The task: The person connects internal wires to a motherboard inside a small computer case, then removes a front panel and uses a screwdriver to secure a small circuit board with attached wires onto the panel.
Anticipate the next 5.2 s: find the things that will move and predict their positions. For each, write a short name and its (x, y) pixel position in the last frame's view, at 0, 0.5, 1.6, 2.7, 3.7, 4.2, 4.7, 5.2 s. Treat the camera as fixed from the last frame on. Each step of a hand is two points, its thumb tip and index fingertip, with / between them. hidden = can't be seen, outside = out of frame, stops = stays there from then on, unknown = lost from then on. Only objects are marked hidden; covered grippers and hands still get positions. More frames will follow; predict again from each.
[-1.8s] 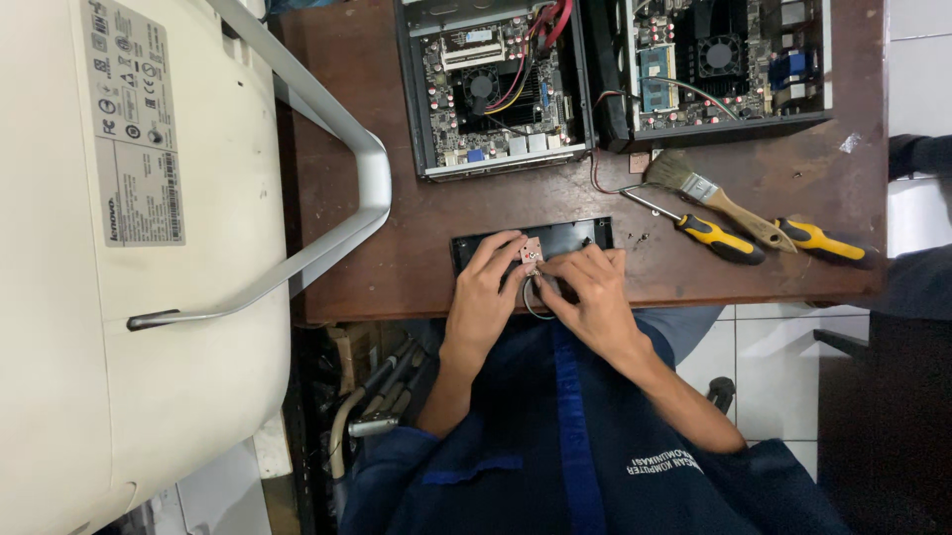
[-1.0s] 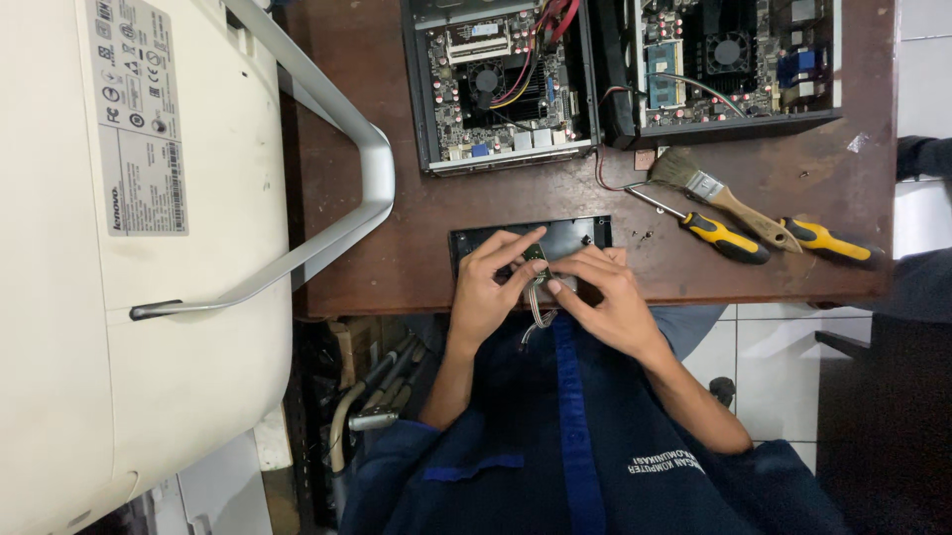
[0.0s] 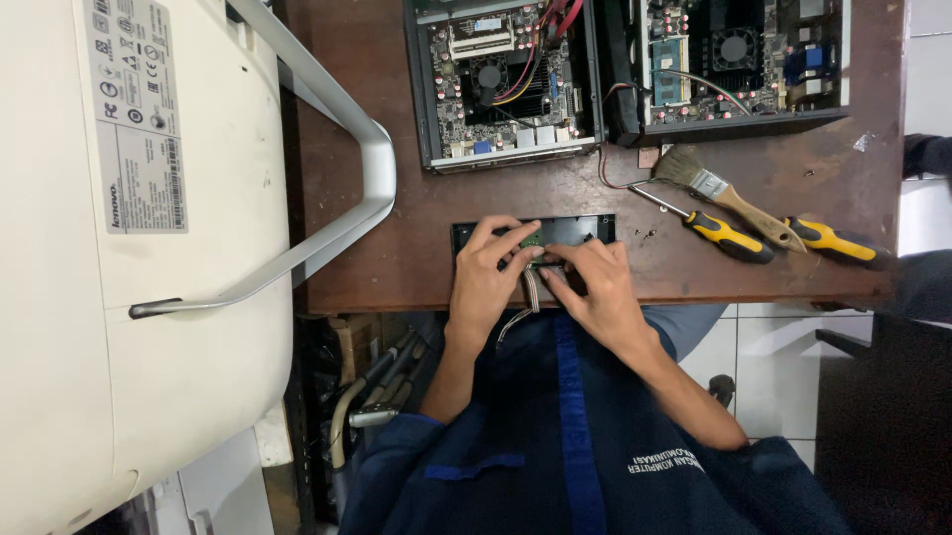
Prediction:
left hand: (538, 246)/(539, 222) (531, 248)/(536, 222) (533, 264)/(523, 238) (536, 263)/(526, 237) (526, 269)/(530, 238) (536, 269)/(529, 232) (531, 264)/(534, 232) (526, 261)/(534, 232)
right hand: (551, 273)/(548, 249) (549, 273)/(544, 249) (541, 276)/(536, 264) (544, 268)/(538, 265) (544, 268)/(538, 263) (542, 270)/(541, 253) stops

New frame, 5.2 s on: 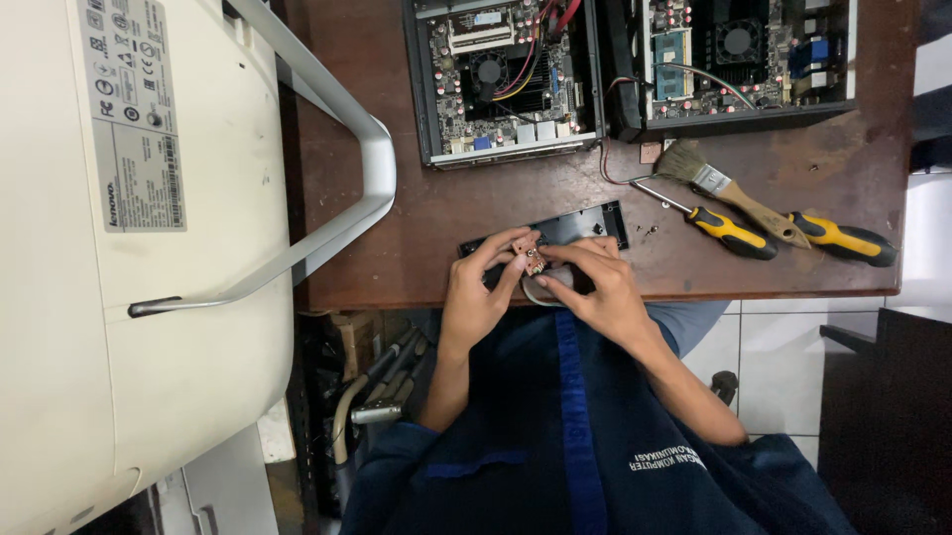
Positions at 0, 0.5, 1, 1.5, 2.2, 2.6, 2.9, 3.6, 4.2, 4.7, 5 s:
small green circuit board with wires: (530, 256) (532, 254) (541, 254) (545, 241) stops
left hand: (526, 256)/(534, 227) (526, 254)/(532, 226) (551, 252)/(551, 231) (557, 243)/(546, 228) (547, 262)/(541, 227) stops
right hand: (543, 276)/(542, 250) (545, 281)/(542, 254) (544, 279)/(545, 271) (557, 267)/(556, 239) (554, 264)/(550, 239) (559, 261)/(550, 241) (559, 258)/(553, 244) (560, 257)/(556, 249) (560, 257)/(556, 250) (662, 231)/(664, 221) (654, 235)/(657, 232)

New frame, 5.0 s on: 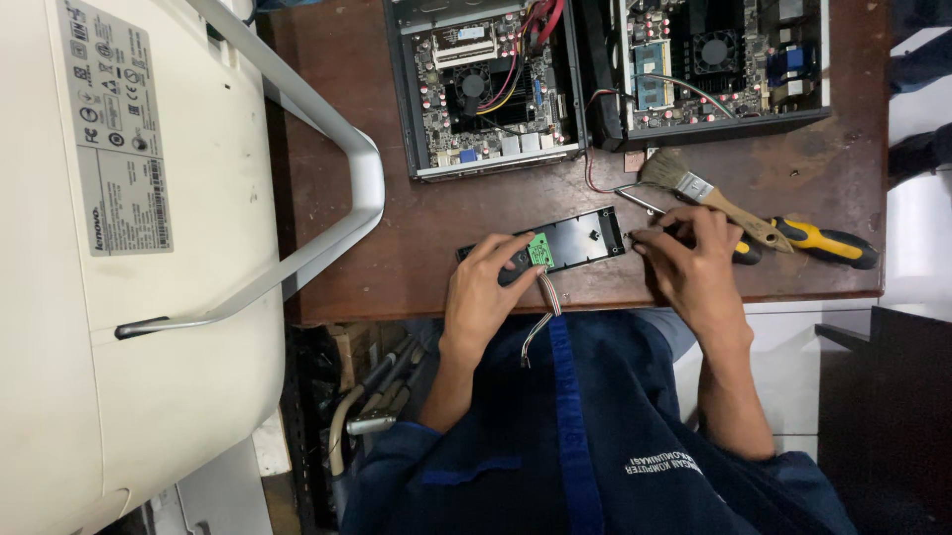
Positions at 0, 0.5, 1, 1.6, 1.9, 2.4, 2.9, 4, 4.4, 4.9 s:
tiny screw: (632, 238) (621, 247) (542, 241) stops
right hand: (640, 241)/(643, 238) (622, 249)/(624, 251) (549, 243)/(554, 238) (547, 242)/(547, 238) (542, 243)/(549, 237) (538, 245)/(542, 239) (552, 246)/(545, 241) (552, 253)/(544, 248) (542, 244)/(545, 239) (545, 245)/(549, 241)

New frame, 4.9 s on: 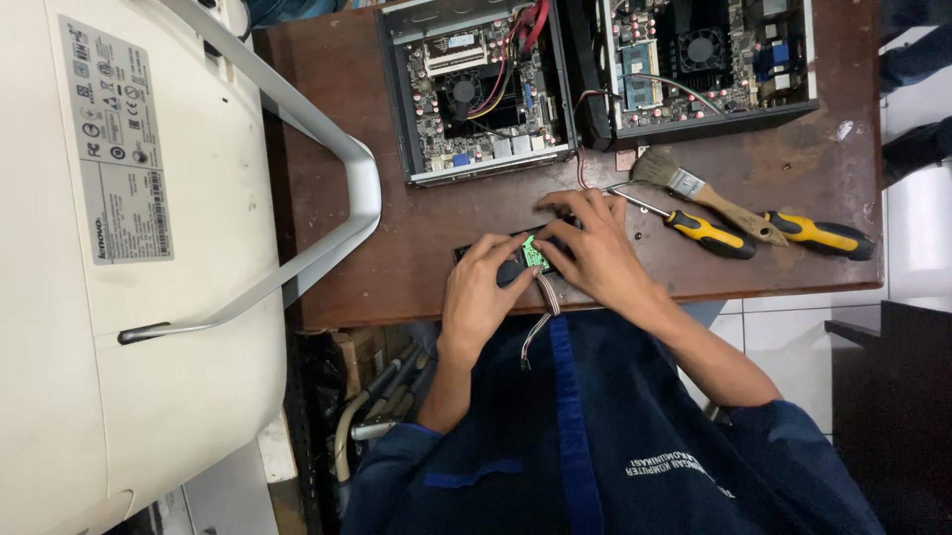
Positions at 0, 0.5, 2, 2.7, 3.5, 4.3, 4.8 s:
left hand: (535, 271)/(526, 237) (535, 270)/(525, 236) (554, 290)/(553, 278) (528, 280)/(525, 256) (487, 246)/(488, 236) (497, 249)/(495, 239) (498, 249)/(496, 239)
right hand: (541, 246)/(544, 242) (566, 239)/(574, 238) (556, 286)/(555, 284) (538, 283)/(539, 280) (525, 250)/(530, 247) (524, 249)/(527, 238) (523, 249)/(530, 245)

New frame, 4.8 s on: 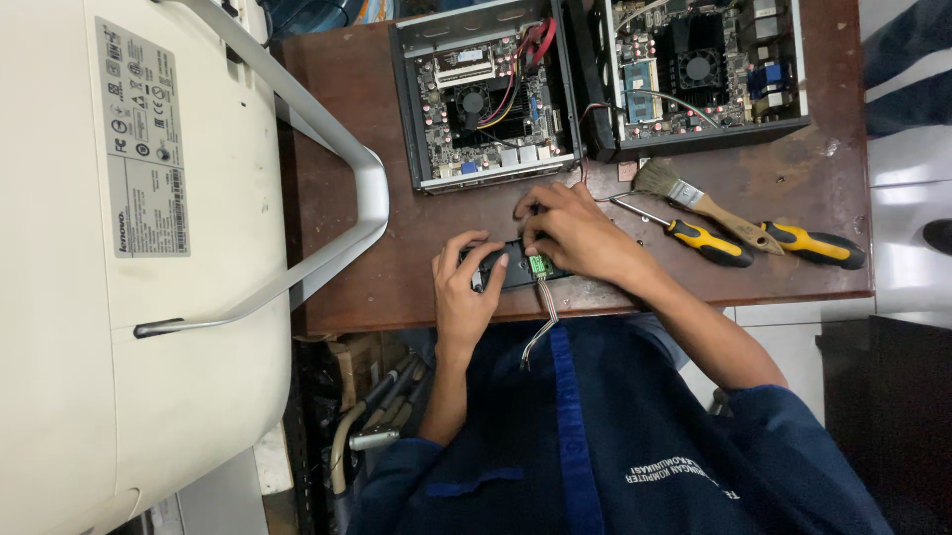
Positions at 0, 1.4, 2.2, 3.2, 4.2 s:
yellow and black screwdriver: (690, 233) (697, 240) (623, 226) (568, 234) (557, 229)
right hand: (529, 256)/(536, 252) (720, 269)/(726, 233) (635, 242)/(633, 195) (574, 238)/(547, 228) (565, 222)/(537, 218)

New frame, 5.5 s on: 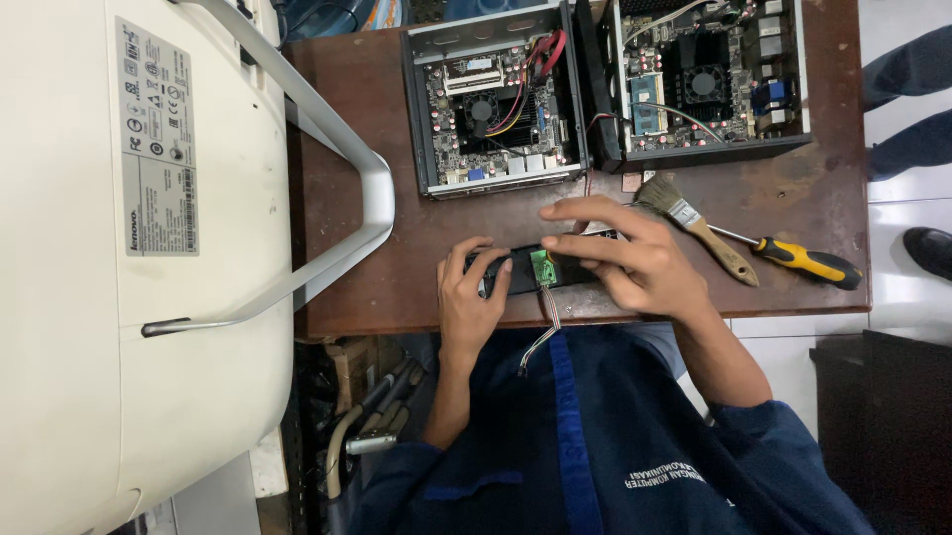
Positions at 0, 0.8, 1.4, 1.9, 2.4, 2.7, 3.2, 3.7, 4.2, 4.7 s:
left hand: (509, 259)/(507, 253) (508, 260)/(507, 253) (562, 270)/(552, 232) (553, 251)/(558, 231) (548, 259)/(554, 227) (547, 254)/(556, 220) (552, 270)/(556, 235) stops
right hand: (572, 257)/(546, 247) (560, 267)/(555, 257) (554, 281)/(560, 251) (548, 256)/(545, 240) (541, 269)/(542, 248) (552, 256)/(545, 229) (553, 253)/(552, 239) (564, 256)/(544, 256) (558, 264)/(545, 270) (572, 252)/(563, 236)

